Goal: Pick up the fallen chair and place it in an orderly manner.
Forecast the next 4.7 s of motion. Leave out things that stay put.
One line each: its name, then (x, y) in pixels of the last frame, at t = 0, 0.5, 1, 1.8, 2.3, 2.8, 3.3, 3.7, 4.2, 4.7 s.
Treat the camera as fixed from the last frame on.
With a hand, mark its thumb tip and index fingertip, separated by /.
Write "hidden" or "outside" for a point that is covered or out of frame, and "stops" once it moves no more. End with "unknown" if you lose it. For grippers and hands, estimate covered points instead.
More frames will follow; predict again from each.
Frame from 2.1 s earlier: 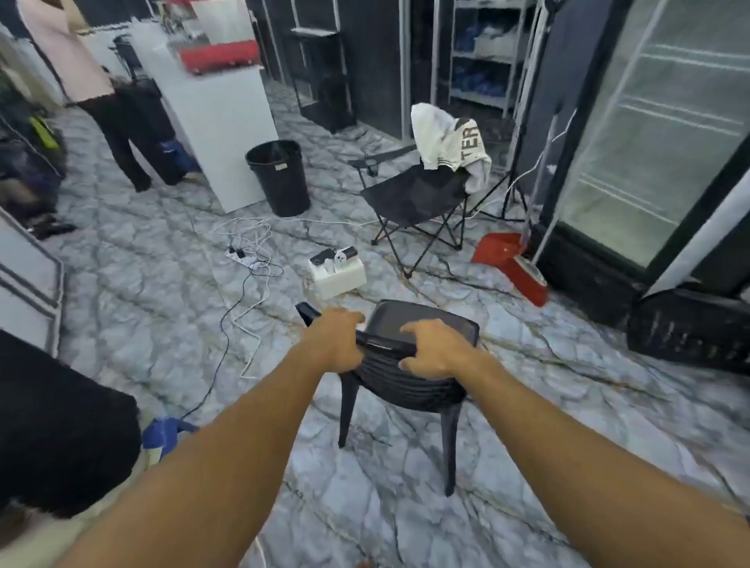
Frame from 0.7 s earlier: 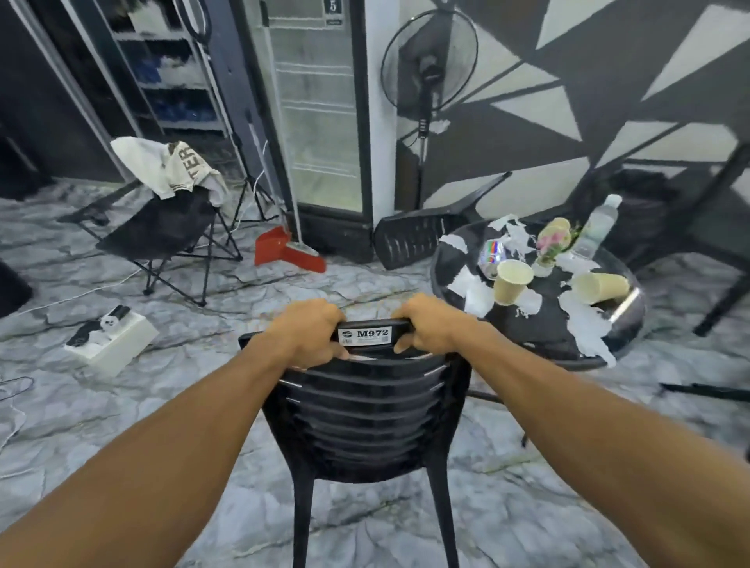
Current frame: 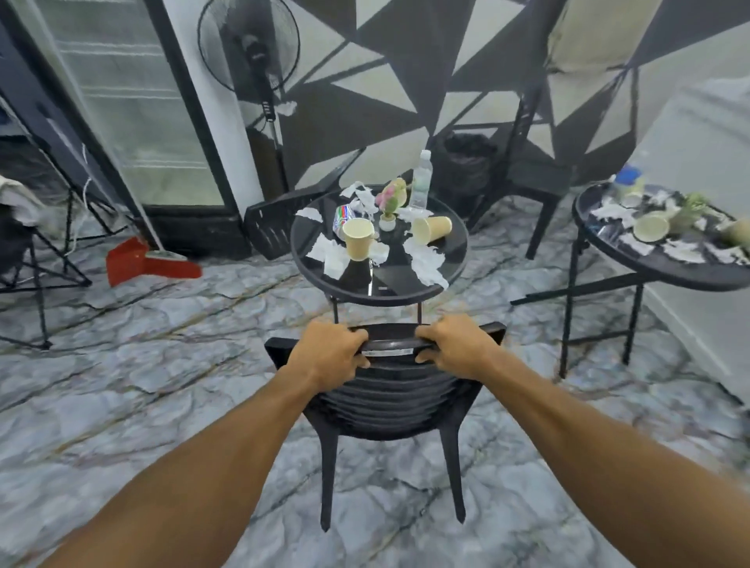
black plastic chair: (388, 398) (403, 392) (404, 395) (428, 337) stops
black plastic chair: (287, 217) (287, 217) (287, 217) (287, 217) (287, 217) (287, 217) (287, 217) (287, 217) (328, 189) (327, 200)
left hand: (369, 354)/(353, 345) (396, 397)/(390, 397) (488, 360)/(459, 345) (609, 274)/(600, 264) (562, 200)/(556, 194) (508, 149)/(505, 149) (439, 121)/(434, 120) (384, 133)/(378, 137) (351, 178)/(339, 186) (350, 190)/(343, 195)
right hand: (418, 354)/(430, 346) (452, 397)/(462, 396) (503, 402)/(492, 370) (655, 283)/(650, 267) (594, 205)/(586, 195) (524, 148)/(516, 143) (453, 116)/(443, 117) (390, 122)/(382, 127) (348, 175)/(334, 180) (344, 184)/(335, 188)

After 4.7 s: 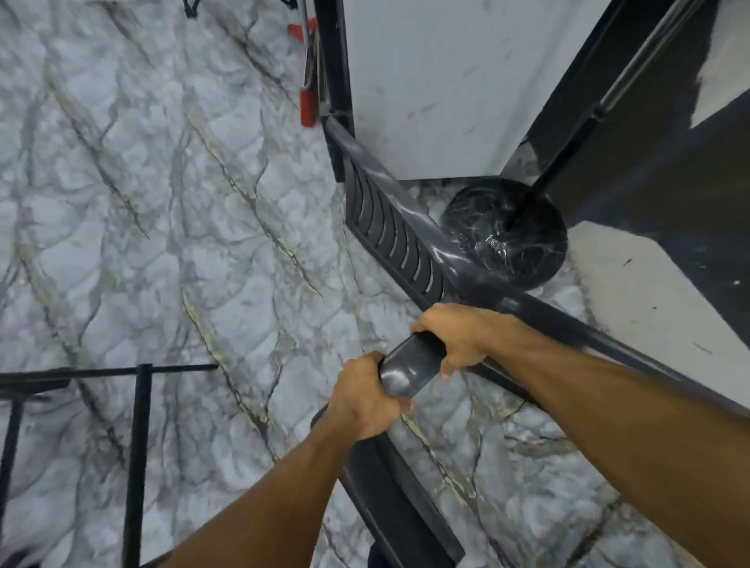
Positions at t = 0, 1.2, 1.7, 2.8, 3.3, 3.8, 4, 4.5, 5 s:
black plastic chair: (439, 316) (391, 344) outside (254, 438) (256, 355) (256, 355) (256, 355) hidden hidden
left hand: (410, 408)/(395, 378) outside unknown
right hand: (443, 381)/(427, 345) outside unknown

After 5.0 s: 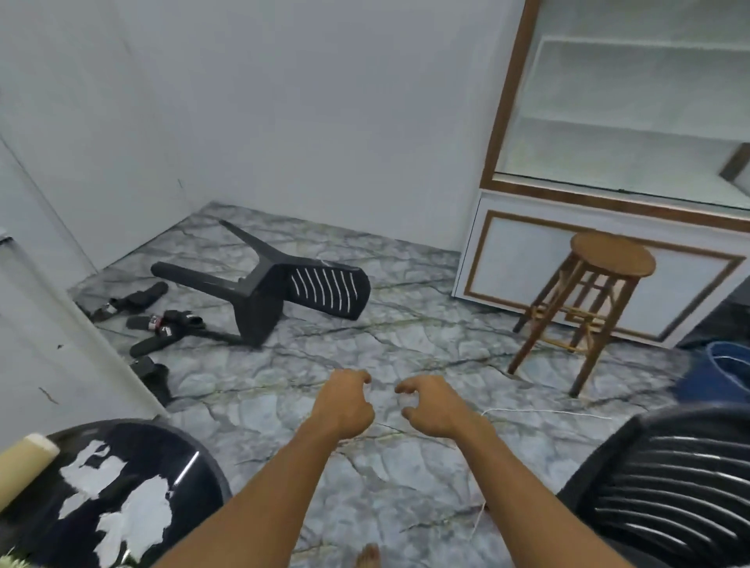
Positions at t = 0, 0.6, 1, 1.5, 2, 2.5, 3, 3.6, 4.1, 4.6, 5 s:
black plastic chair: (270, 290) (270, 290) (270, 290) (270, 290) (278, 291) (274, 271) (267, 272) (231, 242) (240, 258) (253, 281) (263, 349)
left hand: (367, 404)/(368, 376) (336, 258)/(339, 254) (297, 233)/(294, 230) (275, 245)/(264, 243) (269, 273)/(257, 258) (258, 241)/(245, 233) (229, 250)/(226, 249) (255, 159)/(237, 151) (235, 179)/(235, 181) (251, 197)/(256, 195) (271, 226)/(279, 227)
right hand: (406, 410)/(397, 389) (368, 254)/(360, 251) (324, 225)/(315, 227) (290, 241)/(289, 231) (302, 267)/(295, 256) (291, 225)/(279, 221) (289, 190)/(273, 195) (219, 163)/(214, 169) (234, 166)/(217, 165) (236, 169)/(237, 163) (236, 206)/(230, 202)

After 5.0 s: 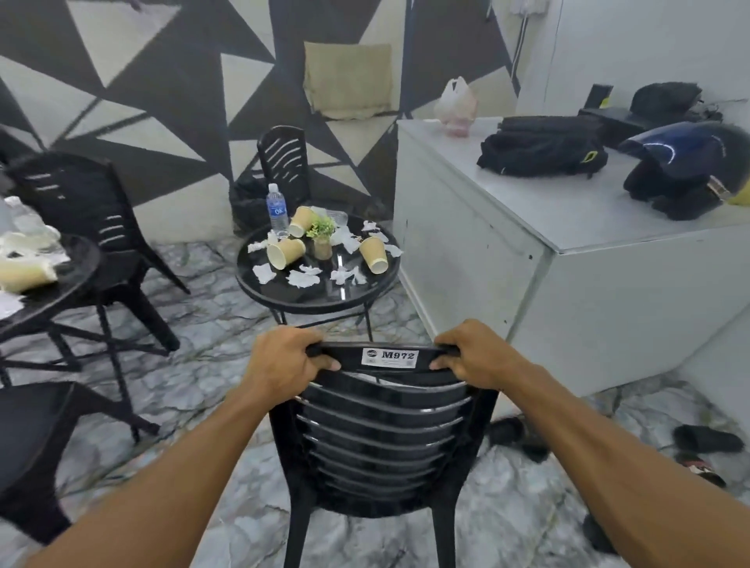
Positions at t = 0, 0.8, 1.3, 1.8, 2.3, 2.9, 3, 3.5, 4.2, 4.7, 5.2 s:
black plastic chair: (381, 445) (353, 410) (355, 407) (363, 411) (363, 411) (363, 411) (363, 411) (358, 408) (360, 415) (365, 417) (356, 436)
left hand: (338, 362)/(318, 357) (321, 410)/(315, 413) (340, 419)/(322, 416) (188, 334)/(187, 311) (168, 274)/(173, 262) (237, 333)/(240, 322) (276, 360)/(277, 352) (348, 423)/(330, 430) (354, 413)/(331, 425) (365, 424)/(340, 438) (303, 420)/(293, 403)
right hand: (432, 365)/(445, 362) (422, 388)/(399, 382) (398, 405)/(408, 401) (232, 314)/(238, 314) (189, 264)/(193, 262) (279, 335)/(284, 335) (325, 362)/(332, 366) (393, 416)/(387, 413) (405, 406)/(403, 414) (410, 413)/(410, 418) (335, 410)/(325, 394)

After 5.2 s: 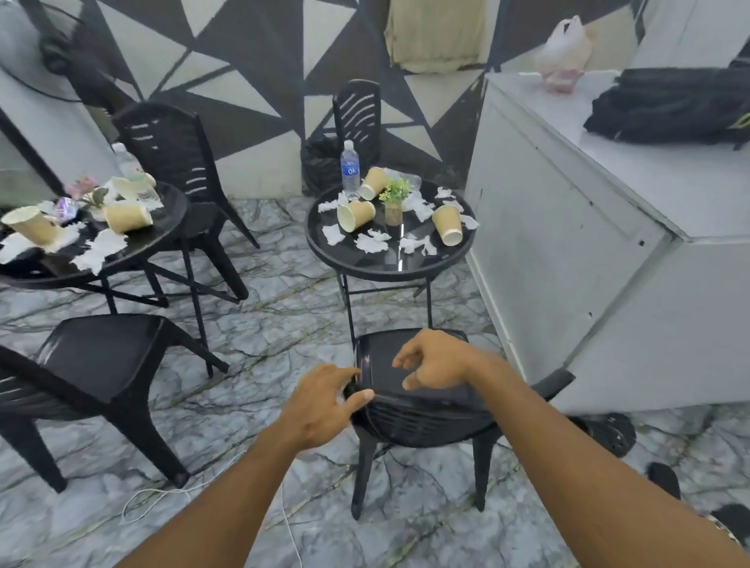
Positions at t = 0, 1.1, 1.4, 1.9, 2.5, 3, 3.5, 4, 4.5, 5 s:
black plastic chair: (359, 129) (359, 129) (359, 129) (359, 129) (353, 119) (366, 125) (366, 129) (348, 149) (354, 154) (356, 158)
left hand: (371, 388)/(359, 368) (232, 202)/(236, 201) (239, 182)/(245, 183) (276, 142)/(281, 144) (325, 84)/(338, 80) (361, 80)/(365, 76) (361, 76)/(366, 66) (349, 99)/(349, 94) (360, 104)/(358, 103) (363, 106)/(362, 105)
right hand: (405, 384)/(395, 365) (255, 207)/(255, 209) (262, 183)/(265, 185) (291, 144)/(293, 148) (328, 84)/(341, 85) (354, 84)/(354, 83) (353, 80)/(352, 82) (330, 104)/(324, 101) (332, 110)/(333, 107) (340, 107)/(336, 107)

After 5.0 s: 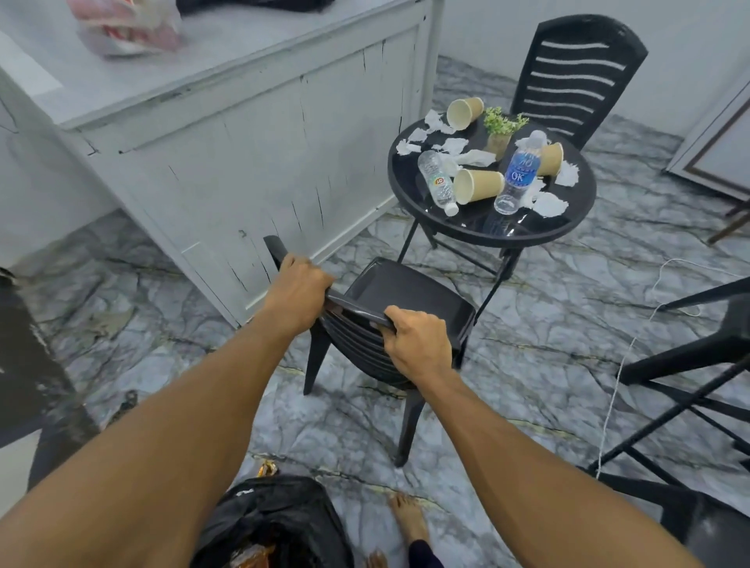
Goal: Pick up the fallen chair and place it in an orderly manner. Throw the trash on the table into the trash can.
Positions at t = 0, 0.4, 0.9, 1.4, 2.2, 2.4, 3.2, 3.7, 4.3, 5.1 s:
black plastic chair: (387, 322) (378, 325) (376, 322) (384, 304) stops
water bottle with blue label: (520, 172) (520, 172) (520, 172) (520, 172) (520, 172) (520, 172) (507, 160) (361, 205) outside hidden
left hand: (322, 296)/(321, 299) (302, 309)/(303, 315) (302, 298)/(296, 294) (427, 289)/(422, 258) (573, 204)/(564, 184) (559, 171)/(552, 157) (539, 137)/(520, 129) (414, 173)/(375, 161) outside (367, 189)/(328, 171)
right hand: (386, 323)/(394, 328) (372, 351)/(373, 354) (357, 326)/(357, 328) (471, 298)/(480, 279) (592, 209)/(583, 195) (588, 187)/(582, 175) (528, 153)/(509, 151) (417, 204)/(384, 207) (281, 489)/(224, 519) (380, 183)/(353, 174)

